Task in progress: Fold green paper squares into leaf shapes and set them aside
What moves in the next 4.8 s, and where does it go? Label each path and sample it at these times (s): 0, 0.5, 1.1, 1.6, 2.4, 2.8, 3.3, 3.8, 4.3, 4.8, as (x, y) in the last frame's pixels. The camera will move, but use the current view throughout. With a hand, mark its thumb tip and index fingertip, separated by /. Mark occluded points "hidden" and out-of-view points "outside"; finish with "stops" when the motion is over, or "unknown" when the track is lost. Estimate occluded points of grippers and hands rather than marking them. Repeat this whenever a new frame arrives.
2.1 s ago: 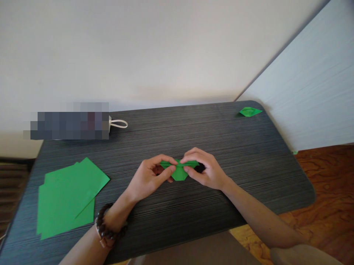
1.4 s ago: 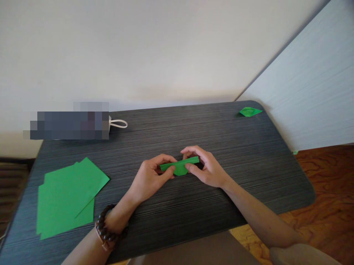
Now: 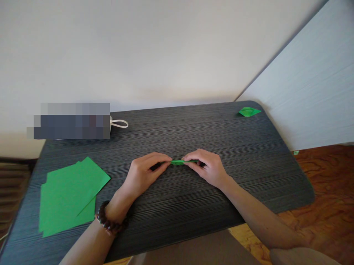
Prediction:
left hand: (168, 165)/(173, 161) (162, 174)/(170, 168) (166, 170)/(169, 167) (166, 166)/(167, 165) (165, 163)/(165, 160) stops
right hand: (186, 164)/(183, 162) (188, 170)/(184, 168) (189, 167)/(187, 166) (188, 162)/(189, 163) (189, 161)/(188, 158) (173, 165)/(177, 152) (182, 163)/(181, 149) (194, 162)/(186, 148) (199, 160)/(187, 149) (185, 164)/(179, 159)

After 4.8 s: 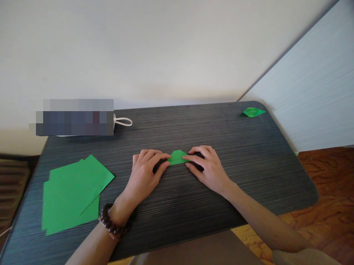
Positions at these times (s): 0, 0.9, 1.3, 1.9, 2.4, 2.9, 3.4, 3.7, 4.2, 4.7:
folded green paper: (177, 158) (179, 159) (178, 162) (179, 154) (177, 149) (180, 155) (174, 149) (171, 155) (171, 157) (173, 153)
left hand: (169, 163)/(171, 158) (170, 160)/(174, 157) (168, 159)/(168, 160) (174, 148)/(173, 147) (167, 149)/(167, 146) (173, 165)/(179, 150) (169, 151)/(173, 148) (176, 157)/(175, 150) (180, 160)/(179, 157) (172, 154)/(175, 152)
right hand: (189, 164)/(183, 158) (190, 159)/(186, 158) (189, 159)/(186, 158) (188, 151)/(186, 152) (187, 146)/(184, 146) (185, 148)/(187, 153) (186, 152)/(185, 152) (185, 154)/(186, 149) (186, 154)/(187, 153) (187, 155)/(186, 156)

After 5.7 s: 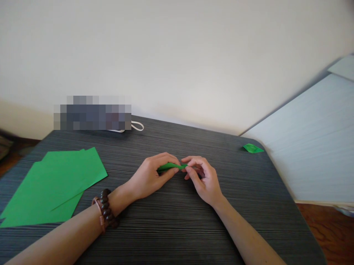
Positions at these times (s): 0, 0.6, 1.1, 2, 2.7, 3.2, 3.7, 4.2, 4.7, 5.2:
folded green paper: (170, 166) (169, 167) (180, 166) (175, 166) (174, 168) (172, 170) (168, 168) (173, 166) (166, 177) (167, 177)
left hand: (177, 170)/(182, 169) (177, 169)/(182, 167) (174, 171)/(183, 167) (174, 168)/(177, 165) (176, 170)/(179, 167) (177, 172)/(182, 170) (177, 172)/(181, 169) (174, 168)/(178, 165) (177, 180)/(180, 169) (180, 185)/(181, 177)
right hand: (188, 170)/(188, 166) (188, 169)/(185, 166) (186, 169)/(183, 168) (188, 168)/(184, 167) (188, 168)/(186, 166) (186, 171)/(183, 171) (186, 173)/(183, 172) (189, 169)/(187, 168) (185, 175)/(184, 173) (184, 174)/(184, 175)

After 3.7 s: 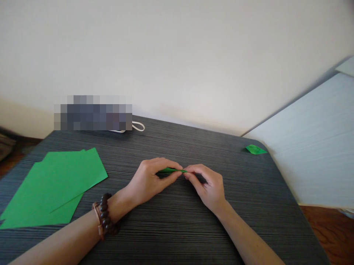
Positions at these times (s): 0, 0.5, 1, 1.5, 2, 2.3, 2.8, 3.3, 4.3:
folded green paper: (170, 170) (174, 167) (168, 179) (168, 179) (173, 178) (172, 183) (164, 195) (159, 194) (166, 179)
left hand: (179, 174)/(182, 171) (176, 170)/(179, 167) (179, 182)/(182, 170) (181, 188)/(182, 179) (178, 194)/(179, 177) (178, 198)/(183, 186) (183, 187)/(178, 190) (181, 182)/(179, 193) (178, 183)/(179, 190)
right hand: (187, 175)/(185, 174) (190, 171)/(189, 169) (186, 177)/(186, 175) (186, 177)/(186, 177) (190, 170)/(189, 172) (188, 174)/(187, 174) (186, 181)/(186, 180) (184, 186)/(182, 182) (184, 187)/(183, 182)

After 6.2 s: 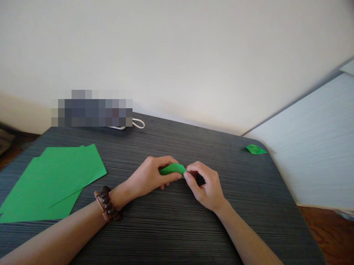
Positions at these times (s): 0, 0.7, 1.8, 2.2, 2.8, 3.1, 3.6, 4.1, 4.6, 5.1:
folded green paper: (173, 169) (192, 169) (190, 172) (191, 173) stops
left hand: (181, 176)/(178, 172) (178, 168)/(171, 166) (175, 167)/(177, 168) (175, 168)/(176, 169) (178, 167)/(176, 163) (179, 171)/(179, 168) (179, 164)/(180, 174) (179, 172)/(179, 178) (178, 168)/(177, 174) (178, 169)/(177, 173)
right hand: (187, 176)/(186, 175) (190, 173)/(189, 169) (188, 175)/(184, 172) (186, 175)/(185, 172) (187, 173)/(189, 170) (188, 172)/(190, 168) (187, 175)/(188, 171) (186, 174)/(189, 167) stops

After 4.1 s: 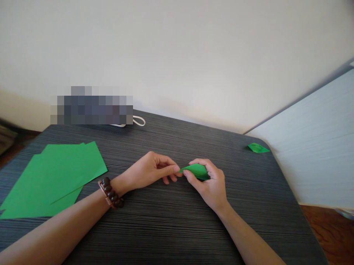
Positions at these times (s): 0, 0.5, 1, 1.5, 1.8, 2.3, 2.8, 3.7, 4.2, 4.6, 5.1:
folded green paper: (196, 172) (196, 171) (195, 171) (194, 171) (192, 161) (188, 166) (183, 173) (180, 171) (181, 169) (183, 172) (181, 172)
left hand: (180, 170)/(180, 176) (179, 166)/(178, 172) (179, 167)/(178, 171) (179, 167)/(178, 170) (177, 158)/(177, 161) (179, 159)/(179, 156) (181, 171)/(187, 158) (183, 168)/(182, 154) (181, 166)/(180, 155) (184, 176)/(187, 165) (176, 170)/(178, 158)
right hand: (187, 172)/(190, 165) (186, 171)/(190, 165) (185, 171)/(189, 164) (185, 172)/(189, 164) (192, 166)/(189, 164) (190, 167)/(189, 168) (188, 169)/(188, 165) (180, 181)/(179, 161) (185, 175)/(182, 162) (187, 173)/(186, 168) (186, 172)/(185, 169)

